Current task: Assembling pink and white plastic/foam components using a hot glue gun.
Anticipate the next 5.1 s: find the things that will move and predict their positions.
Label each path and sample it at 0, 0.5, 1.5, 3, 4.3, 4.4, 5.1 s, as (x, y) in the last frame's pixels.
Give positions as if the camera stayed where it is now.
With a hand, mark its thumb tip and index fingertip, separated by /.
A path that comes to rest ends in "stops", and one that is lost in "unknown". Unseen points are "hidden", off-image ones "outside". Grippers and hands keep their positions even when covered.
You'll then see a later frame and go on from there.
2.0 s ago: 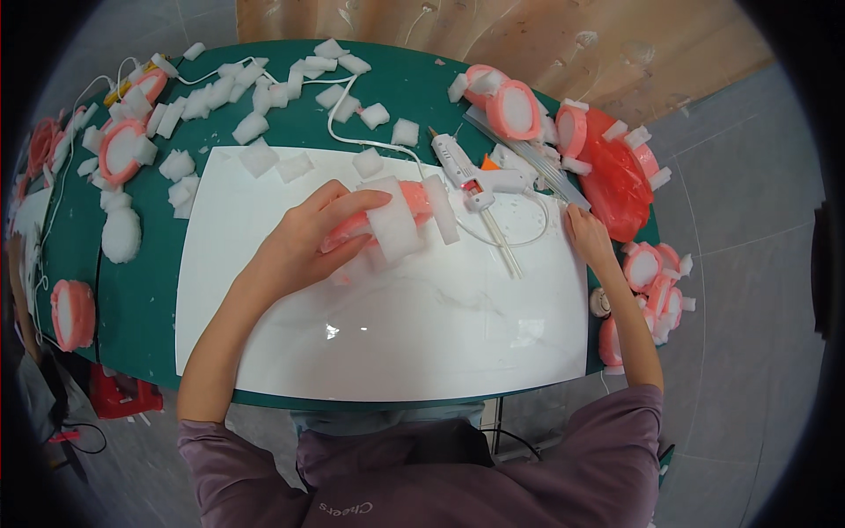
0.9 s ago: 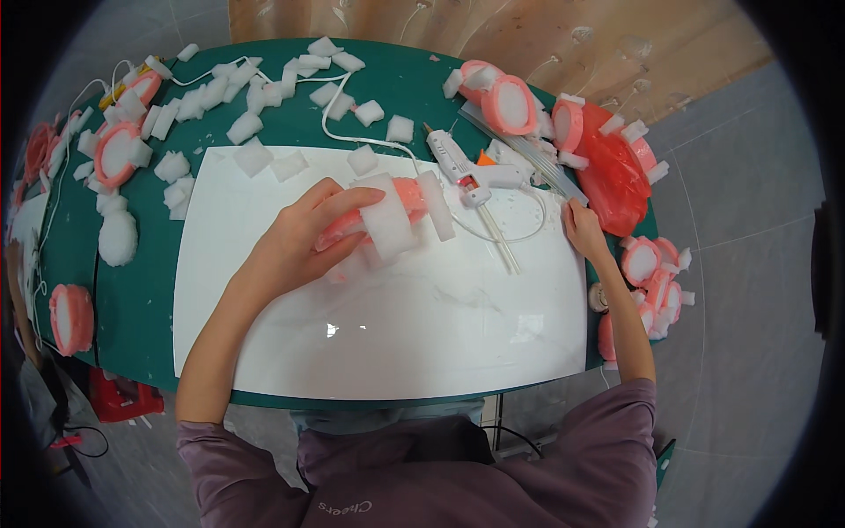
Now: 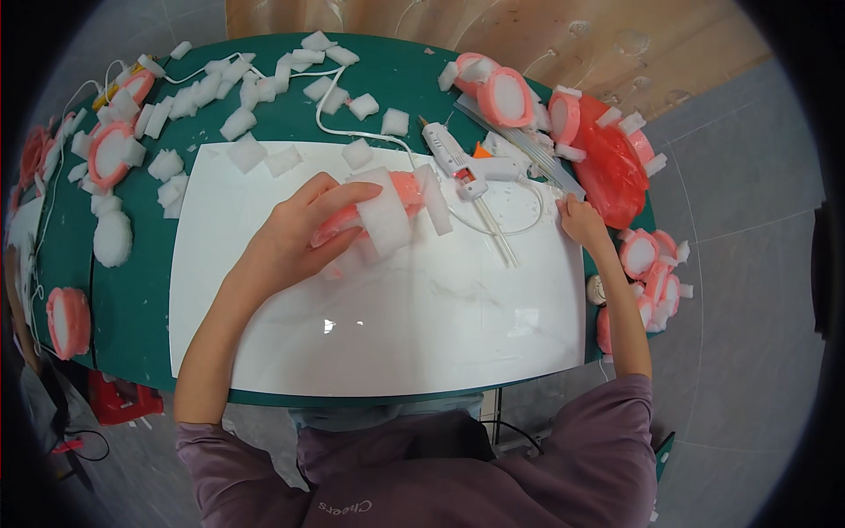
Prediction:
right hand: (558, 202)/(569, 204) (565, 205)/(566, 199) (566, 203)/(572, 203) (570, 191)/(568, 201) (581, 200)/(582, 194) (581, 199)/(582, 196) (557, 204)/(565, 216)

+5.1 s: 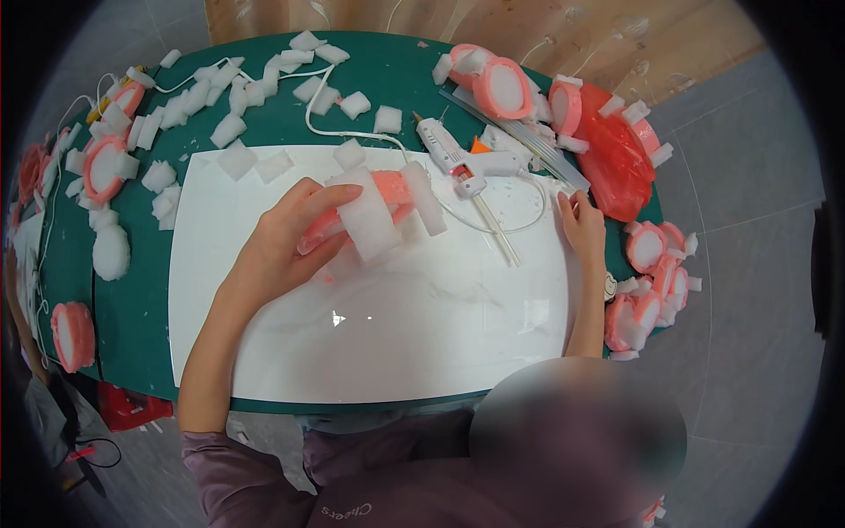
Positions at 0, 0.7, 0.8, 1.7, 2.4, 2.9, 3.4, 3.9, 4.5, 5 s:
right hand: (561, 197)/(570, 209) (576, 200)/(578, 198) (578, 200)/(579, 191) (559, 203)/(562, 201) (543, 211)/(542, 197) (539, 207)/(542, 201) (539, 204)/(545, 198) (535, 199)/(543, 180) (539, 205)/(548, 188) (535, 205)/(536, 185)

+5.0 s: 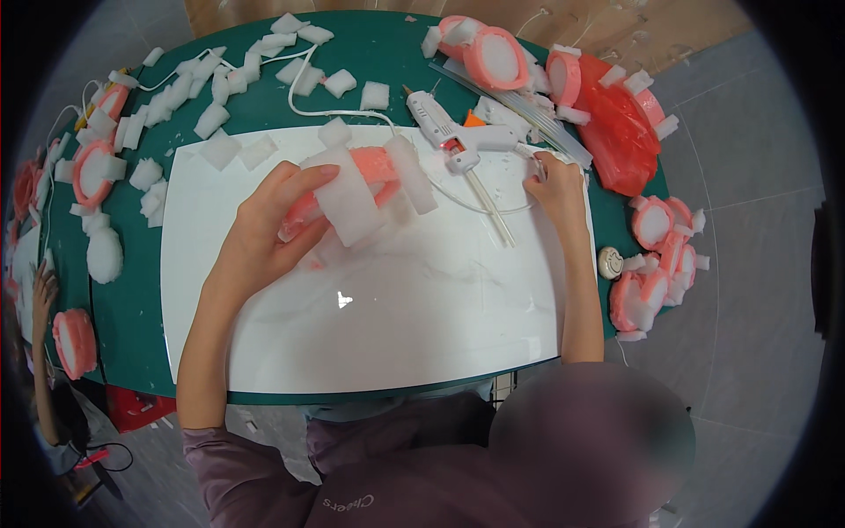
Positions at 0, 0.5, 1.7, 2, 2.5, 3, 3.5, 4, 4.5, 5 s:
right hand: (535, 179)/(536, 159) (540, 183)/(545, 158) (597, 173)/(594, 163) (550, 201)/(559, 200) (549, 198)/(552, 182) (556, 181)/(553, 172) (544, 185)/(540, 170) (538, 181)/(540, 174) (535, 181)/(540, 175) (543, 184)/(540, 173)

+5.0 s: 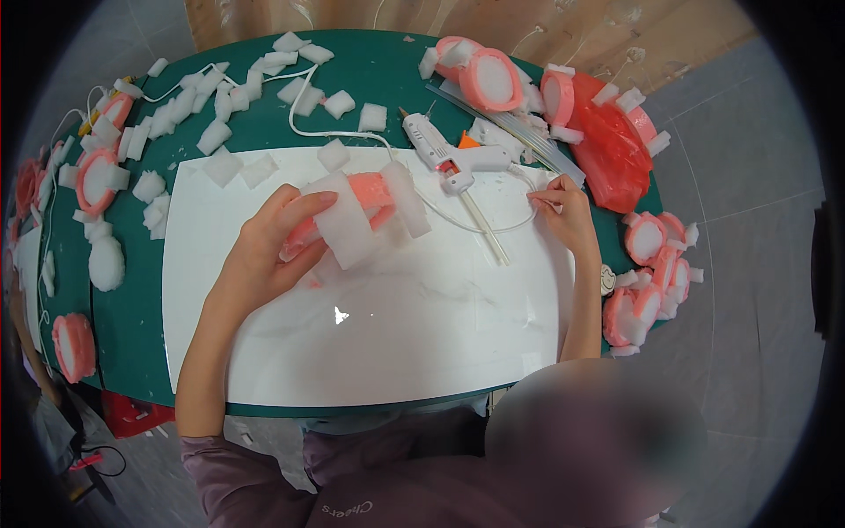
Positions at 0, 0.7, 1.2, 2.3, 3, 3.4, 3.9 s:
right hand: (537, 204)/(533, 193) (539, 197)/(534, 193) (540, 205)/(536, 204) (545, 216)/(544, 199) (569, 194)/(564, 179) (552, 199)/(552, 185) (567, 196)/(564, 190)

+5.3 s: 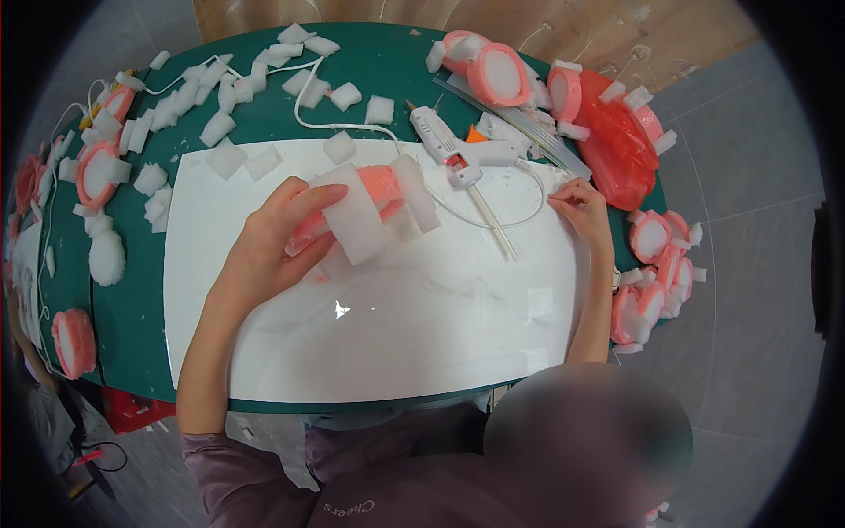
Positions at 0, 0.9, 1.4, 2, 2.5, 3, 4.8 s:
right hand: (551, 204)/(554, 194) (561, 215)/(575, 220) (601, 187)/(599, 181) (559, 203)/(579, 197) (579, 184)/(582, 178) (557, 189)/(559, 182) (507, 178)/(514, 174)

